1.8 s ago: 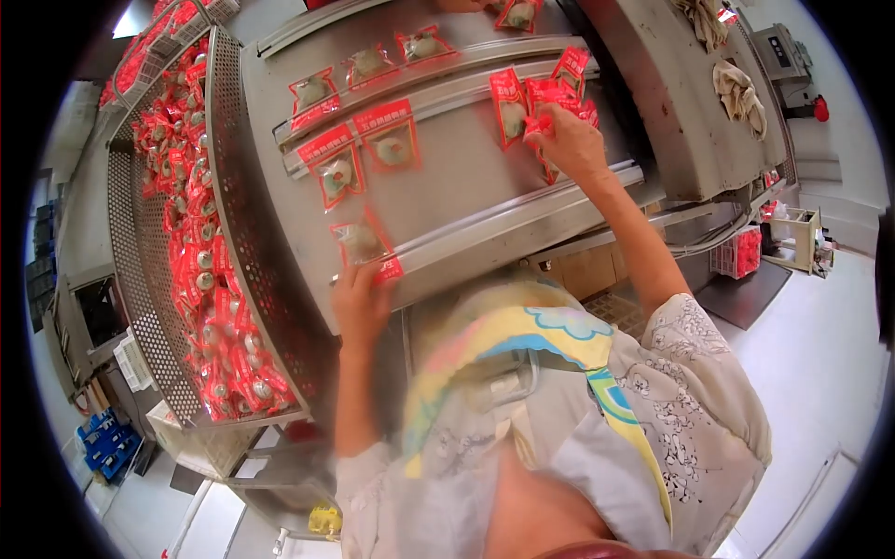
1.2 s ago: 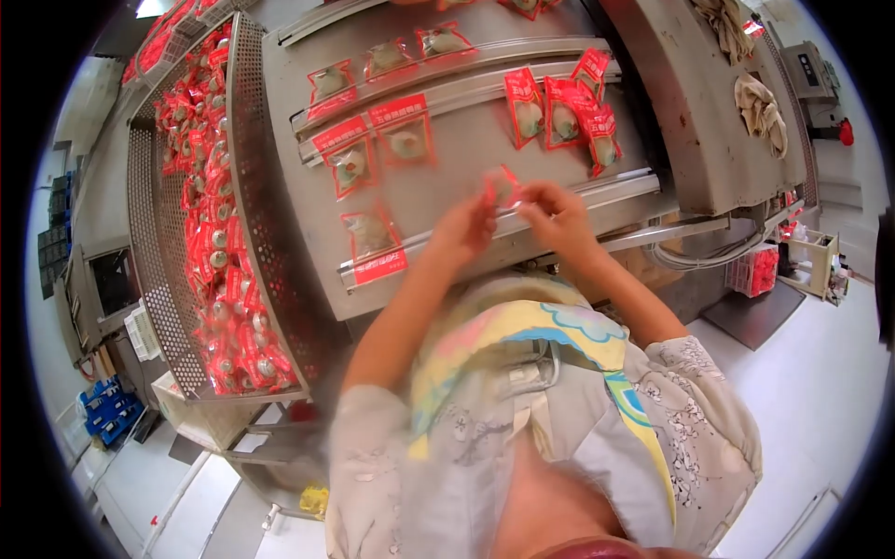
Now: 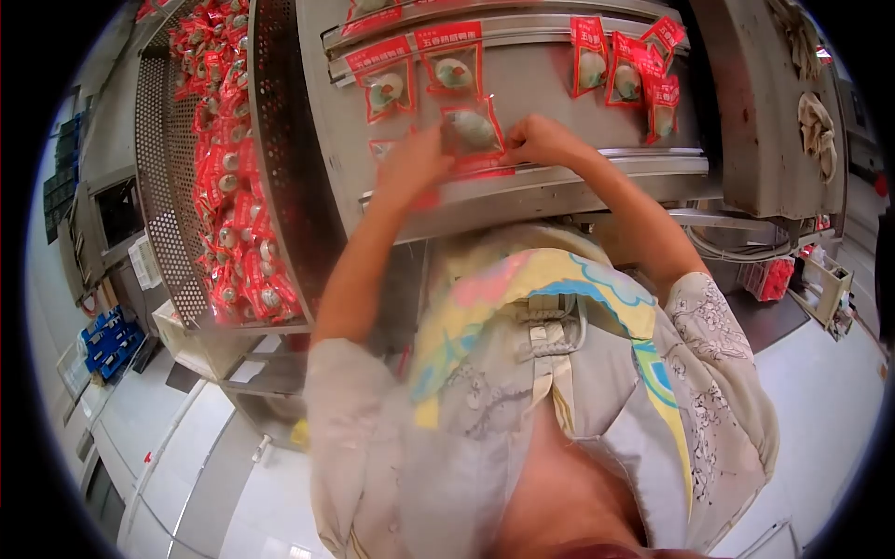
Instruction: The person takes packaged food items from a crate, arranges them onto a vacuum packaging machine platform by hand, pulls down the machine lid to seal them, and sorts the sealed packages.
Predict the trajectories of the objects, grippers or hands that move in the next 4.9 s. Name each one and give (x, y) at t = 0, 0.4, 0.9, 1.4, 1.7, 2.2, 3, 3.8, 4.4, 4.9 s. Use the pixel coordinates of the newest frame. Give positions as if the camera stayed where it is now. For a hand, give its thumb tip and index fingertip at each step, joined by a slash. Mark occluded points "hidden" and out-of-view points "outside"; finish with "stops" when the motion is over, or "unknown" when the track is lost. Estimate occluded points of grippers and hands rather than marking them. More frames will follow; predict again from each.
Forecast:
red and clear egg packet: (473, 136) (470, 144) (469, 149) (458, 147) stops
red and clear egg packet: (589, 59) (589, 59) (590, 66) (573, 129) (567, 124) (536, 113) (563, 139) (559, 127) stops
red and clear egg packet: (661, 109) (661, 109) (661, 109) (661, 109) (661, 109) (661, 109) (663, 100) (661, 103) (639, 162) (598, 117)
left hand: (448, 163)/(439, 132) (442, 165)/(436, 139) (491, 193)/(492, 179) (564, 121)/(569, 139) (572, 125)/(570, 130) (519, 146)/(512, 114) (556, 171)/(552, 135) (652, 107)/(665, 132) (644, 169)/(639, 169) (594, 147)/(579, 123)
right hand: (504, 159)/(516, 153) (504, 150)/(513, 143) (589, 49)/(598, 41) (609, 143)/(608, 148) (593, 129)/(591, 145) (566, 137)/(574, 137) (646, 76)/(660, 72) (681, 97)/(688, 102) (659, 157)/(657, 175) (625, 134)/(630, 132)

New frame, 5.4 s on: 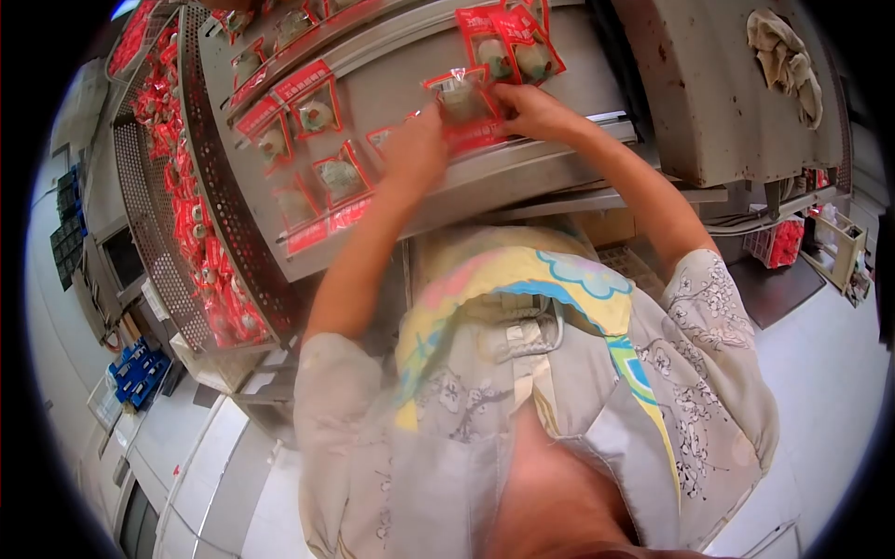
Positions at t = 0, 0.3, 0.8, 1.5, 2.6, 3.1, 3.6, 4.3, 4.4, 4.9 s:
red and clear egg packet: (464, 108) (464, 112) (467, 121) (468, 132) (479, 140) stops
red and clear egg packet: (488, 48) (488, 48) (488, 48) (488, 48) (393, 81) (403, 86) (396, 83) (368, 70) (382, 58) (386, 92)
left hand: (445, 144)/(430, 121) (453, 149)/(434, 112) (444, 148)/(430, 118) (471, 173)/(474, 168) (369, 77)/(377, 79) (377, 97)/(382, 96) (373, 86)/(374, 88) (348, 87)/(359, 80) (348, 88)/(353, 81) (356, 92)/(365, 89)
right hand: (498, 129)/(496, 108) (501, 137)/(498, 118) (500, 126)/(513, 124) (509, 136)/(518, 131) (408, 52)/(418, 64) (406, 59)/(420, 66) (399, 54)/(416, 68) (376, 71)/(373, 55) (393, 54)/(388, 49) (385, 62)/(398, 75)

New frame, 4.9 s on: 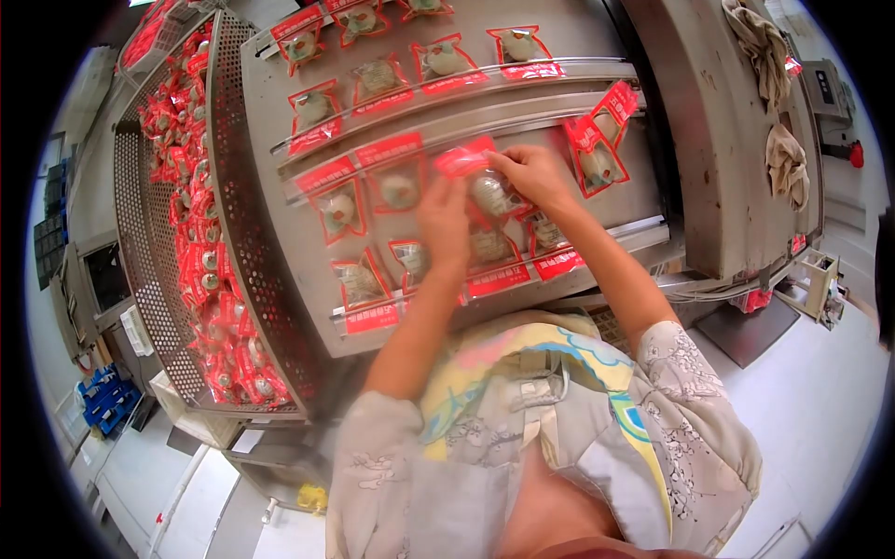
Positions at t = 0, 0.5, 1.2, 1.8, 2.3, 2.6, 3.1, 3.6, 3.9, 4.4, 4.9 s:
red and clear egg packet: (482, 183) (484, 181) (472, 152) (465, 159) stops
red and clear egg packet: (593, 159) (593, 159) (593, 159) (593, 159) (585, 156) (587, 161) (581, 156) (524, 159) (531, 143) (526, 129) (534, 141)
left hand: (458, 179)/(464, 175) (456, 183)/(452, 175) (491, 192)/(488, 156) (399, 133)/(398, 128) (573, 157)/(559, 140) (593, 148)/(588, 145) (575, 142)/(574, 152) (509, 153)/(512, 158) (513, 142)/(507, 143) (550, 168)/(553, 139) (485, 107)/(486, 92)
right hand: (491, 154)/(494, 167) (488, 156)/(495, 166) (488, 121)/(500, 114) (476, 119)/(482, 106) (607, 151)/(616, 148) (612, 158)/(618, 155) (612, 152)/(610, 155) (555, 141)/(556, 152) (558, 128)/(555, 144) (548, 106)/(554, 93) (622, 119)/(623, 114)

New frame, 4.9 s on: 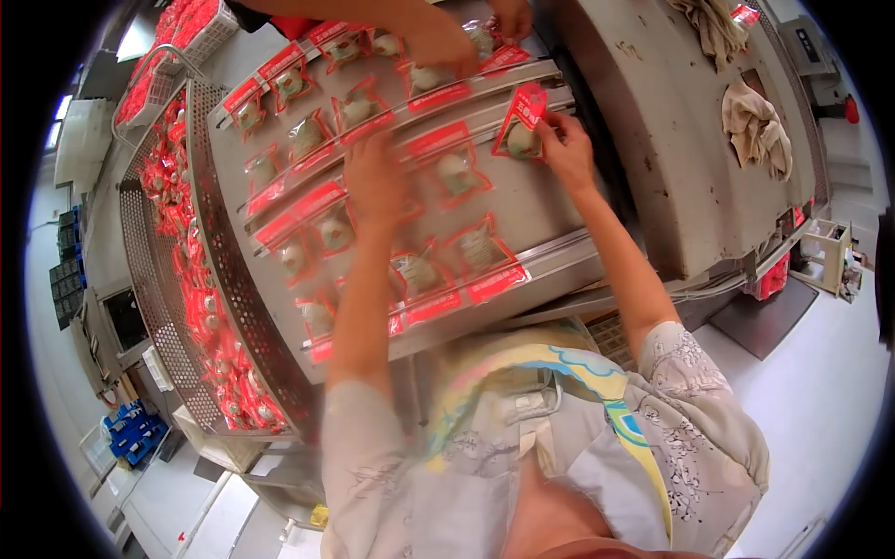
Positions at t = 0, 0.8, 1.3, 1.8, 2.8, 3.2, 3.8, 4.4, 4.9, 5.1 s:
red and clear egg packet: (522, 127) (536, 164) (530, 155) (514, 135) (516, 147) stops
red and clear egg packet: hidden hidden hidden hidden hidden hidden (686, 434) (723, 428) (573, 309) (552, 280)
left hand: (390, 146)/(388, 132) (513, 154)/(512, 163) (502, 148)/(511, 154) (534, 171)/(536, 140) (498, 315)/(498, 295) (506, 339)/(488, 322) (585, 369)/(587, 351) (681, 387)/(674, 390) (553, 283)/(567, 281) (525, 271)/(551, 263)
right hand: (539, 122)/(544, 116) (544, 143)/(549, 153) (542, 136)/(544, 141) (528, 104)/(539, 93) (575, 350)/(580, 343) (636, 409)/(640, 405) (691, 432)/(691, 437) (721, 446)/(725, 448) (597, 315)/(591, 309) (576, 267)/(571, 269)

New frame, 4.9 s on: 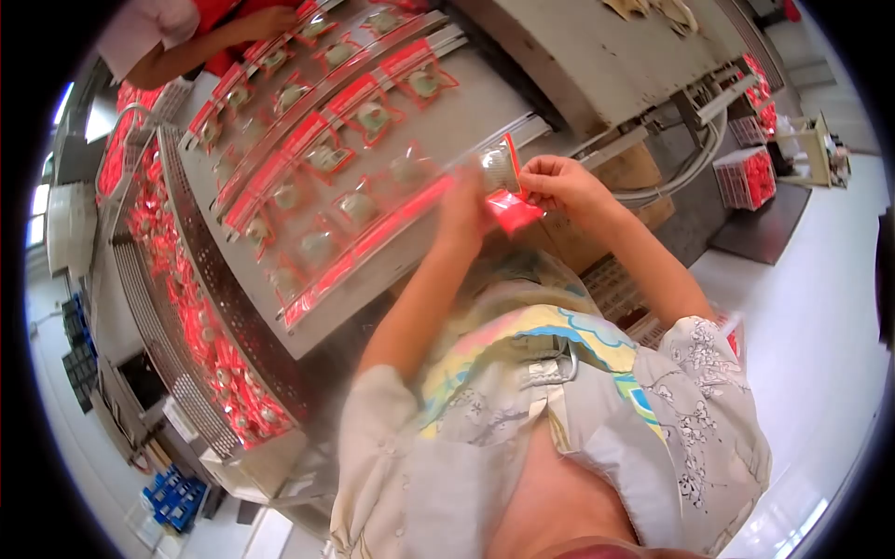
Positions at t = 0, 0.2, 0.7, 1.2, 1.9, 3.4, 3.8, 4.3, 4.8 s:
red and clear egg packet: (502, 182) (470, 157) (463, 121) (456, 125) (467, 133) stops
left hand: (471, 159)/(494, 164) (432, 148)/(463, 142) (459, 126)/(452, 118) (456, 147)/(430, 121) (451, 150)/(439, 142) (491, 166)/(493, 160) (452, 193)/(446, 178) (388, 126)/(367, 103) (297, 133)/(288, 119)
right hand: (524, 174)/(520, 176) (485, 135)/(484, 143) (481, 101)/(473, 118) (478, 125)/(489, 118) (494, 127)/(501, 123) (486, 119)/(493, 116) (491, 171)/(489, 156) (472, 170)/(477, 162) (468, 180)/(472, 174)

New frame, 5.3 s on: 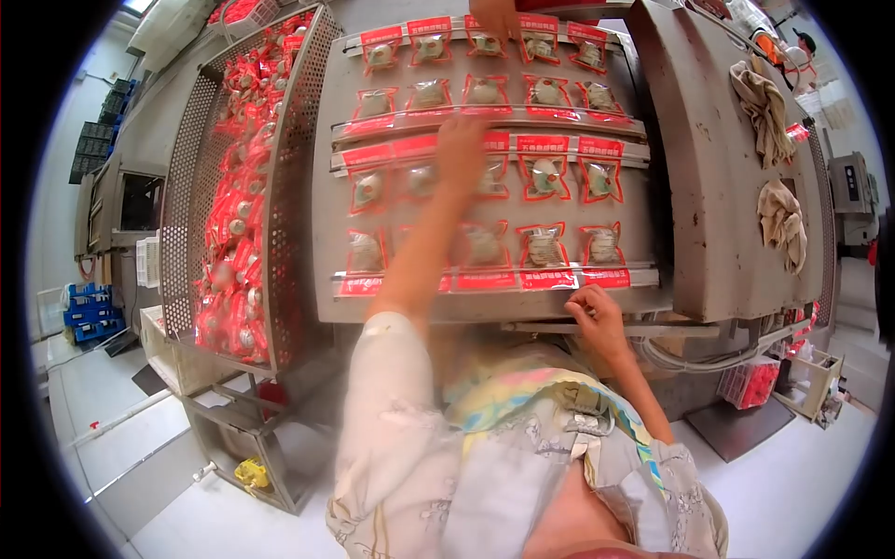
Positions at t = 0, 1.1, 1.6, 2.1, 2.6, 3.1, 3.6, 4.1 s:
steel vacuum machine lid: (741, 179) (736, 187) (758, 168) (748, 168) (582, 174) (530, 191) (574, 200) (600, 168)
left hand: (478, 133)/(484, 124) (770, 369)/(788, 340) (765, 374)/(773, 354) (758, 463)/(750, 444) (546, 412)/(512, 407) (498, 374)/(475, 374) (635, 391)/(624, 373) (745, 336)/(743, 322)
right hand: (570, 306)/(576, 304) (798, 323)/(799, 313) (806, 336)/(807, 337) (802, 398)/(806, 401) (653, 403)/(662, 395) (592, 379)/(601, 374) (798, 458)/(833, 420) (832, 433)/(854, 407)

